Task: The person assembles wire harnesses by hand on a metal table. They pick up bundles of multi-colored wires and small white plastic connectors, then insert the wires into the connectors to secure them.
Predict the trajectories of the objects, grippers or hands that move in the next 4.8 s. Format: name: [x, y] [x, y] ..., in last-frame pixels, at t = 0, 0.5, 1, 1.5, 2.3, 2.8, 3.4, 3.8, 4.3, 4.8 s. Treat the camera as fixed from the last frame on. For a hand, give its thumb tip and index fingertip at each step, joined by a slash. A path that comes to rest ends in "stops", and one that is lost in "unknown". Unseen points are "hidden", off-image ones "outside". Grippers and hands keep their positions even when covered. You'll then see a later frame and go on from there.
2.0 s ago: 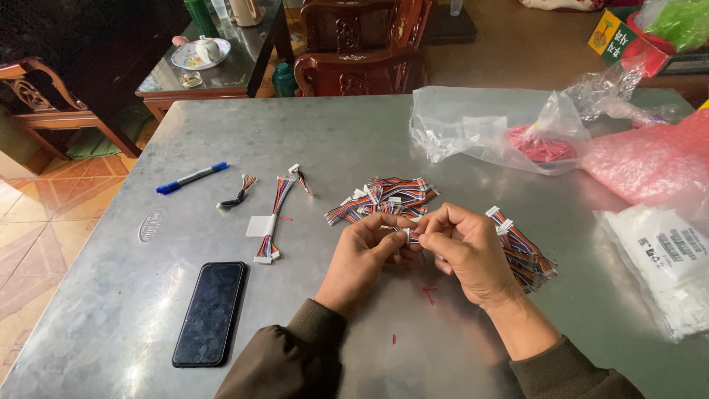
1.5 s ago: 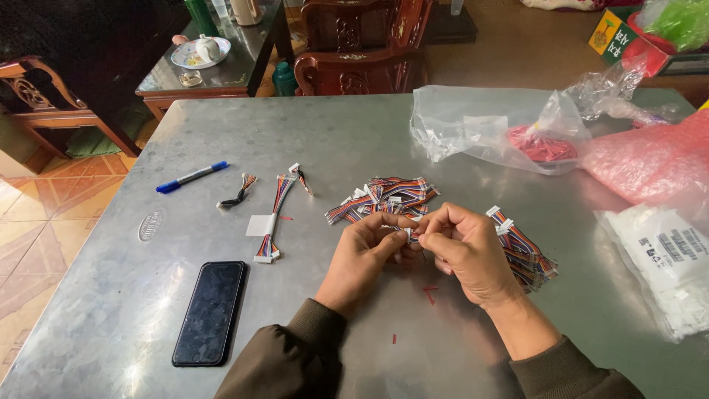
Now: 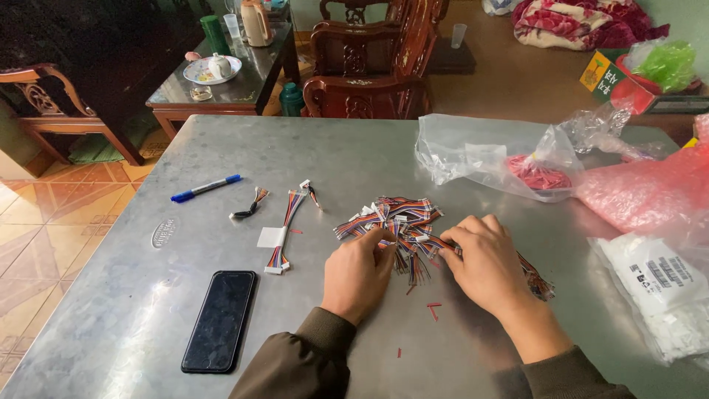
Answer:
multi-colored wire bundle: [432, 241] [431, 236] [429, 236] [427, 237] [450, 236] [450, 230] [448, 234] [443, 240] stops
small white plastic connector: hidden [418, 296] [418, 296] [418, 296] [411, 294] [407, 270] [403, 243] [407, 243] stops
left hand: [390, 251]/[392, 242] [385, 250]/[387, 241] [421, 257]/[418, 256] [411, 253]/[414, 256] [427, 299]/[414, 286] [413, 262]/[414, 252] [409, 244]/[411, 241] [414, 243]/[416, 238] [408, 238]/[415, 224] [412, 240]/[417, 229]
right hand: [447, 251]/[444, 243] [453, 252]/[447, 243] [417, 248]/[416, 246] [422, 240]/[423, 249] [442, 223]/[442, 225] [439, 237]/[440, 236] [434, 245]/[434, 240] [423, 249]/[427, 245] [422, 250]/[426, 247] [418, 252]/[424, 251]

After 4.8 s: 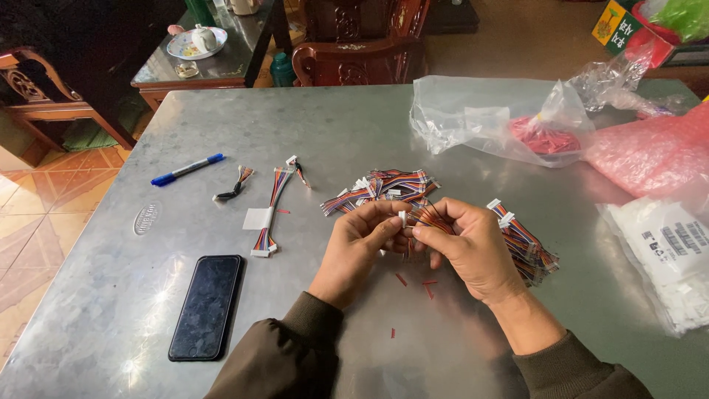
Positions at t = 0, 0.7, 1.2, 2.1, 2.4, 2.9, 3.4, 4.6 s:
left hand: [402, 217]/[408, 205] [402, 221]/[408, 215] [406, 225]/[409, 214] [403, 231]/[410, 210] [406, 228]/[411, 211] [408, 226]/[409, 212] [406, 232]/[410, 210] [408, 221]/[411, 217]

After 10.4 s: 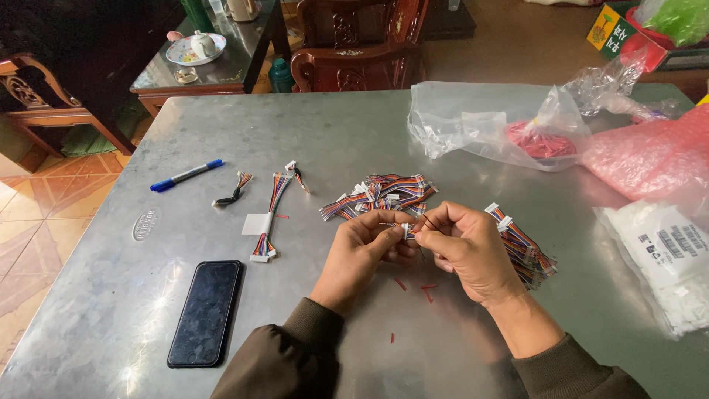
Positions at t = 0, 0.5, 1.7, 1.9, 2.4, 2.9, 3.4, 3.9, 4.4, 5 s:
multi-colored wire bundle: [421, 225] [418, 225] [419, 224] [418, 227] [416, 227] [416, 229] [415, 233] [414, 233] [413, 233] [488, 225]
small white plastic connector: [405, 231] [404, 230] [408, 232] [405, 231] [404, 230] [404, 231] [406, 232] [407, 233] [410, 231] [484, 222]
left hand: [402, 230]/[410, 218] [401, 229]/[409, 219] [406, 225]/[412, 222] [402, 228]/[411, 220] [400, 228]/[409, 218] [402, 231]/[411, 219] [402, 234]/[410, 222] [402, 234]/[411, 222] [399, 235]/[408, 219] [368, 244]/[376, 225]
right hand: [416, 239]/[425, 239] [412, 237]/[422, 238] [413, 234]/[419, 233] [414, 232]/[422, 233] [411, 239]/[420, 236] [418, 232]/[426, 231] [422, 242]/[426, 244] [417, 241]/[422, 240] [415, 237]/[419, 237] [473, 224]/[483, 218]

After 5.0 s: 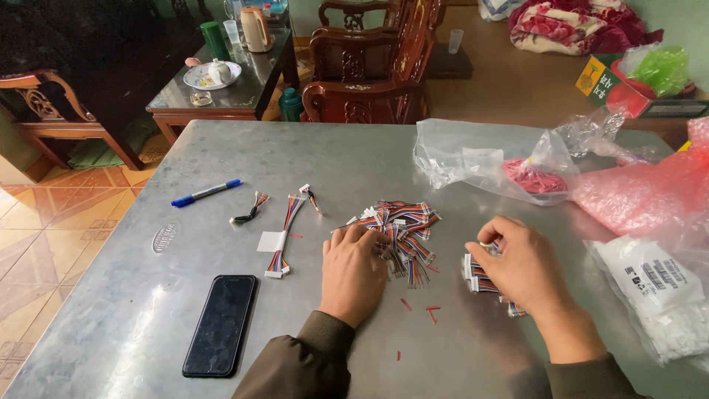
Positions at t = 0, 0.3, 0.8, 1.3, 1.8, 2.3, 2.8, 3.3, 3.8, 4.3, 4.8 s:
multi-colored wire bundle: [412, 267] [412, 267] [401, 255] [422, 249] [423, 235] [435, 246] [428, 237] [430, 240] [436, 245] [415, 240] [426, 246]
left hand: [376, 264]/[385, 246] [375, 259]/[383, 254] [374, 258]/[382, 257] [382, 249]/[379, 215] [413, 249]/[414, 261] [437, 281]/[414, 259] [415, 254]/[419, 263] [421, 265]/[422, 276] [425, 267]/[417, 285] [410, 253]/[412, 269] [419, 258]/[422, 268]
right hand: [474, 249]/[484, 244] [429, 266]/[430, 262] [403, 270]/[410, 270] [429, 248]/[433, 251] [437, 227]/[427, 241] [432, 239]/[436, 253] [418, 246]/[421, 259] [419, 243]/[423, 256] [434, 233]/[453, 256] [418, 248]/[424, 259] [420, 239]/[420, 243]

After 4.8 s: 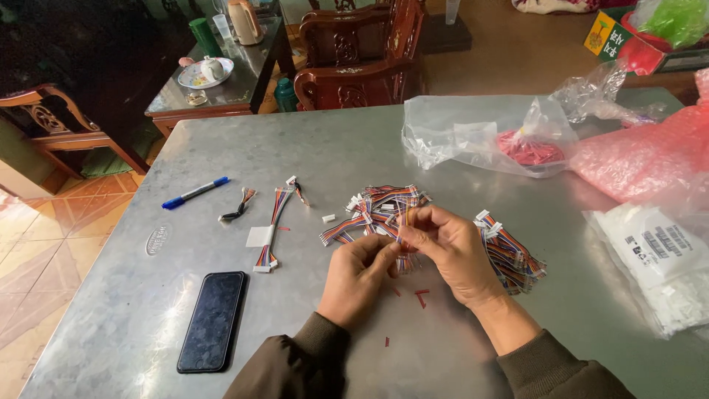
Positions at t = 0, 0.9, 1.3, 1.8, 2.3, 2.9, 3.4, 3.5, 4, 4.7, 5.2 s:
multi-colored wire bundle: [404, 231] [418, 221] [417, 223] [414, 223] [405, 228] [408, 223] [405, 228] stops
left hand: [399, 244]/[404, 253] [395, 267]/[382, 263] [396, 264]/[390, 260] [380, 227]/[391, 217] [388, 228]/[392, 225] [383, 229]/[389, 215] [385, 229]/[390, 217] [385, 230]/[390, 218] [384, 228]/[391, 218] [386, 235]/[394, 223] [389, 231]/[396, 227]
right hand: [395, 224]/[397, 229] [410, 230]/[408, 227] [408, 237]/[405, 232] [403, 235]/[403, 228] [398, 236]/[397, 238] [402, 233]/[403, 228] [395, 238]/[398, 234] [396, 237]/[399, 235] [395, 238]/[398, 237] [398, 247]/[397, 242] [395, 241]/[395, 239]

